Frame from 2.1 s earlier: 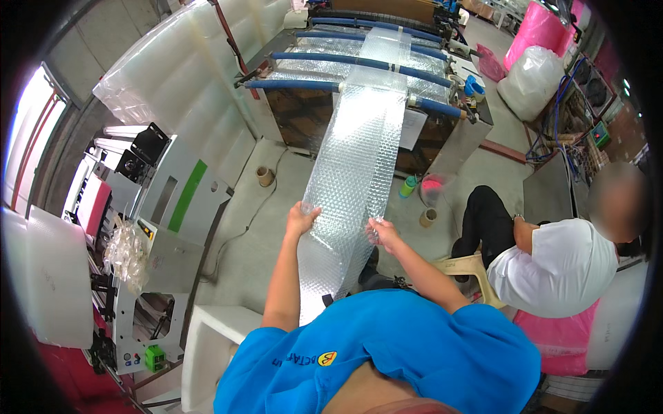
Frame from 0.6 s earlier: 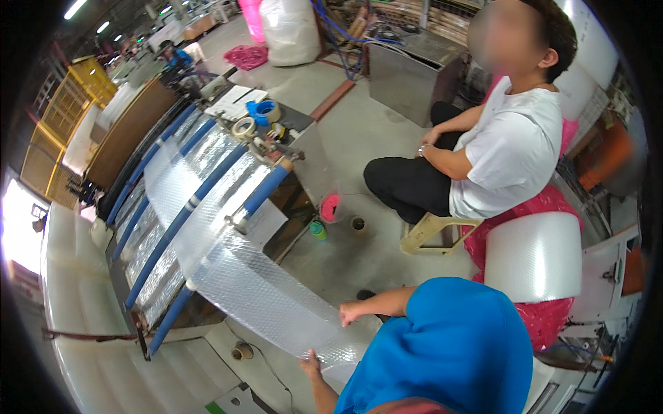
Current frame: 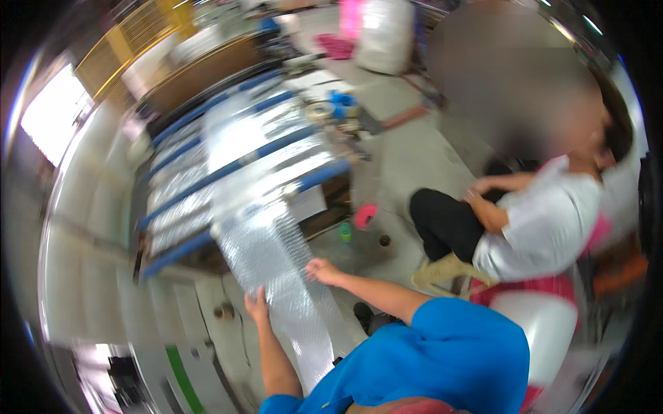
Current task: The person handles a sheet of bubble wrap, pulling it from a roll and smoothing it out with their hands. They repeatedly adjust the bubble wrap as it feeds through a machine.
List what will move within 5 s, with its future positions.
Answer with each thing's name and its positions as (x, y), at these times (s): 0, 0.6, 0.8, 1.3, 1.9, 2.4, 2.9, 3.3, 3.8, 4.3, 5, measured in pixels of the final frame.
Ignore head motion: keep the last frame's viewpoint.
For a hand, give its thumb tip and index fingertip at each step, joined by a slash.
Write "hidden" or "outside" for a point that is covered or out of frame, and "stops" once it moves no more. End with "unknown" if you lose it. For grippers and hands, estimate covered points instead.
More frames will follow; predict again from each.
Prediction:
long clear bubble wrap sheet: (267, 254) (281, 264) (288, 271) (288, 291) (288, 278) (285, 269) (272, 252) (277, 267) (286, 309) (289, 295) (276, 258)
left hand: (262, 289)/(257, 293) (308, 335)/(293, 332) (312, 335)/(293, 336) (307, 355)/(286, 358) (328, 368)/(312, 365) (322, 355)/(305, 359) (295, 318)/(278, 328) (306, 347)/(290, 353) (274, 375)/(283, 375) (283, 366)/(289, 367) (292, 347)/(297, 351)
right hand: (308, 267)/(307, 270) (339, 325)/(340, 326) (346, 327)/(348, 326) (343, 333)/(346, 334) (333, 326)/(343, 312) (329, 317)/(331, 315) (300, 267)/(303, 266) (324, 320)/(324, 315) (334, 349)/(335, 345) (344, 359)/(345, 355) (341, 348)/(347, 344)

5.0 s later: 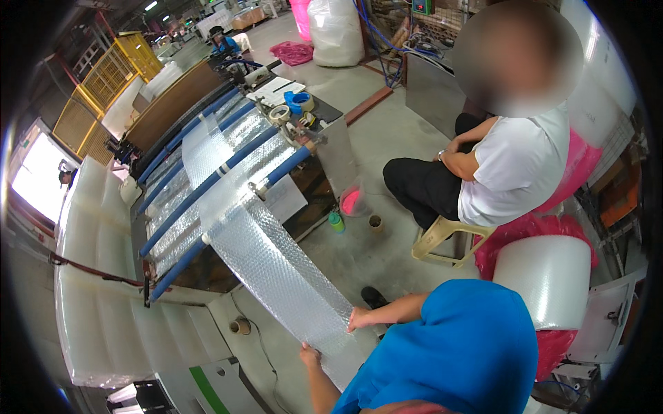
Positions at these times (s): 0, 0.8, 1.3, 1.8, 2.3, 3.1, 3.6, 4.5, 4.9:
long clear bubble wrap sheet: (267, 259) (248, 239) (250, 247) (275, 275) (278, 286) (276, 258) (256, 243) (263, 259) (271, 272)
left hand: (303, 342)/(309, 345) (259, 301)/(261, 305) (279, 316)/(268, 323) (300, 336)/(283, 343) (289, 345)/(289, 351) (312, 332)/(311, 343) (268, 295)/(269, 305) (278, 307)/(269, 314) (296, 321)/(280, 323)
right hand: (348, 331)/(354, 327) (302, 286)/(305, 284) (306, 294)/(307, 289) (333, 326)/(340, 322) (335, 327)/(339, 324) (350, 318)/(354, 314) (305, 282)/(310, 279) (322, 282)/(329, 281) (308, 340)/(303, 350)

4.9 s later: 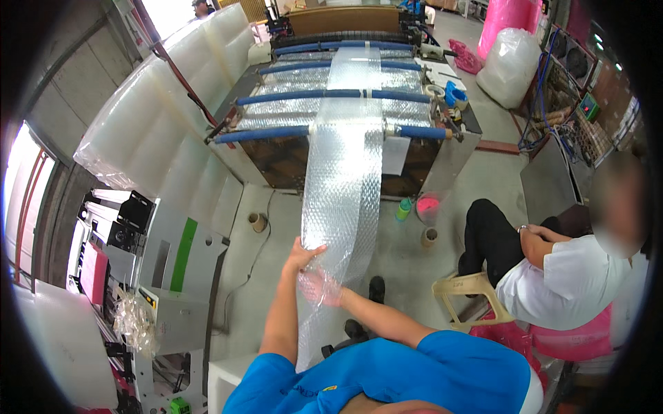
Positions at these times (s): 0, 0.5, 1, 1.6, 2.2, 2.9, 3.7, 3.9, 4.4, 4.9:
long clear bubble wrap sheet: (341, 197) (342, 193) (347, 192) (350, 171) (352, 165) (341, 177) (337, 201) (342, 198) (345, 195) (341, 175)
left hand: (326, 248)/(309, 240) (325, 254)/(314, 247) (328, 259)/(316, 254) (334, 216)/(321, 211) (332, 195)/(322, 197) (326, 226)/(318, 221) (299, 266)/(293, 267) (301, 265)/(297, 270) (318, 250)/(304, 251) (318, 195)/(304, 196)
right hand: (318, 271)/(304, 276) (362, 250)/(363, 252) (366, 256)/(366, 257) (374, 211)/(374, 213) (360, 220)/(363, 217) (340, 225)/(318, 236) (370, 240)/(369, 247) (371, 243)/(370, 248) (401, 184)/(399, 175) (617, 234)/(609, 261)

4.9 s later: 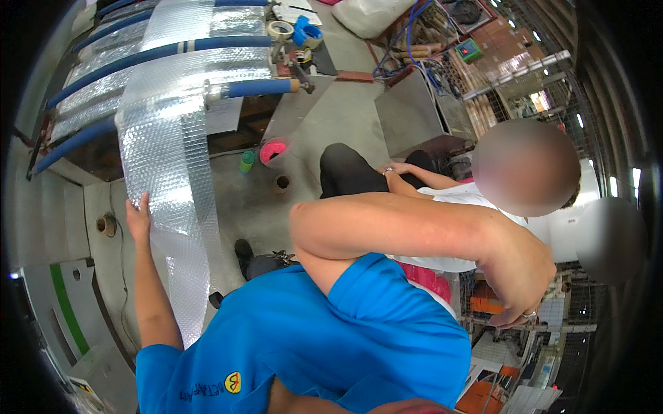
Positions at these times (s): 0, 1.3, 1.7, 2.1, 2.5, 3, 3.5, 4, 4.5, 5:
long clear bubble wrap sheet: (166, 160) (174, 176) (178, 169) (174, 161) (172, 159) (157, 151) (155, 138) (157, 154) (168, 168) (173, 158)
left hand: (147, 197)/(133, 200) (166, 241)/(155, 240) (170, 242)/(162, 241) (176, 245)/(163, 243) (167, 217)/(152, 217) (153, 207)/(143, 206) (153, 214)/(140, 213) (149, 223)/(137, 222) (153, 228)/(145, 230) (162, 235)/(163, 243)
right hand: (542, 289)/(527, 312) (519, 374)/(545, 362) (221, 222)/(232, 208) (228, 244)/(232, 244) (220, 219)/(222, 218) (253, 217)/(239, 221) (274, 222)/(251, 225) (298, 228)/(270, 231) (214, 184)/(211, 184) (212, 205)/(210, 212)

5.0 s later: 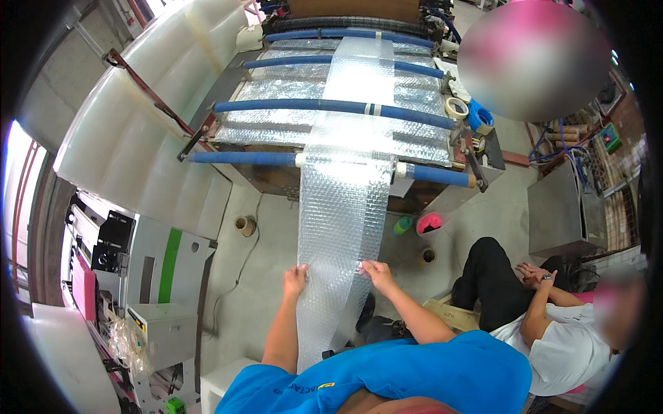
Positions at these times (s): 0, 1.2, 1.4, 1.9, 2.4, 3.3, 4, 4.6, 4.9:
long clear bubble wrap sheet: (341, 207) (332, 217) (334, 229) (326, 267) (335, 244) (343, 210) (338, 199) (337, 240) (333, 258)
left hand: (305, 267)/(302, 273) (307, 275)/(288, 268) (301, 299)/(282, 291) (279, 300)/(271, 296) (289, 298)/(286, 299) (303, 288)/(298, 292) (308, 232)/(297, 231) (310, 311)/(291, 304) (289, 333)/(276, 321)
right hand: (365, 263)/(360, 267) (347, 272)/(347, 275) (343, 304)/(343, 309) (353, 315)/(351, 322) (358, 308)/(357, 314) (358, 300)/(362, 299) (367, 229)/(365, 231) (348, 318)/(350, 319) (338, 324)/(337, 326)

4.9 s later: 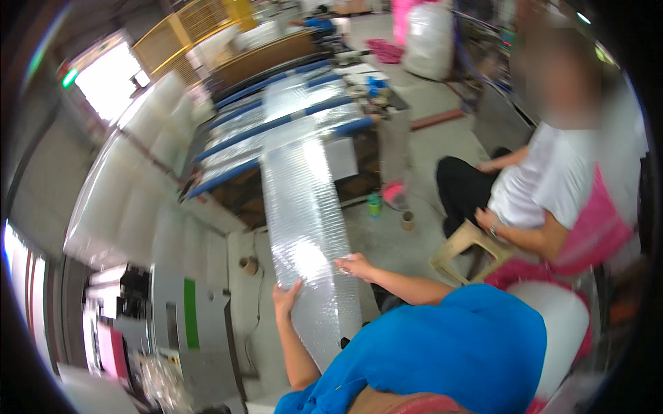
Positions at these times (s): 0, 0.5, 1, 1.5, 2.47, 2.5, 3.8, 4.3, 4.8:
long clear bubble wrap sheet: (304, 207) (299, 211) (303, 209) (302, 196) (298, 196) (300, 195) (304, 219) (309, 209) (301, 192)
left hand: (297, 285)/(285, 286) (289, 292)/(283, 297) (296, 294)/(295, 299) (301, 278)/(294, 286) (296, 248)/(283, 255) (298, 253)/(285, 259) (282, 288)/(285, 296) (299, 281)/(298, 289) (284, 231)/(283, 239)
right hand: (334, 263)/(336, 269) (335, 264)/(343, 271) (339, 267)/(349, 273) (337, 253)/(344, 258) (326, 213)/(326, 216) (328, 219)/(328, 221) (346, 271)/(350, 278) (351, 271)/(356, 274) (335, 221)/(338, 225)

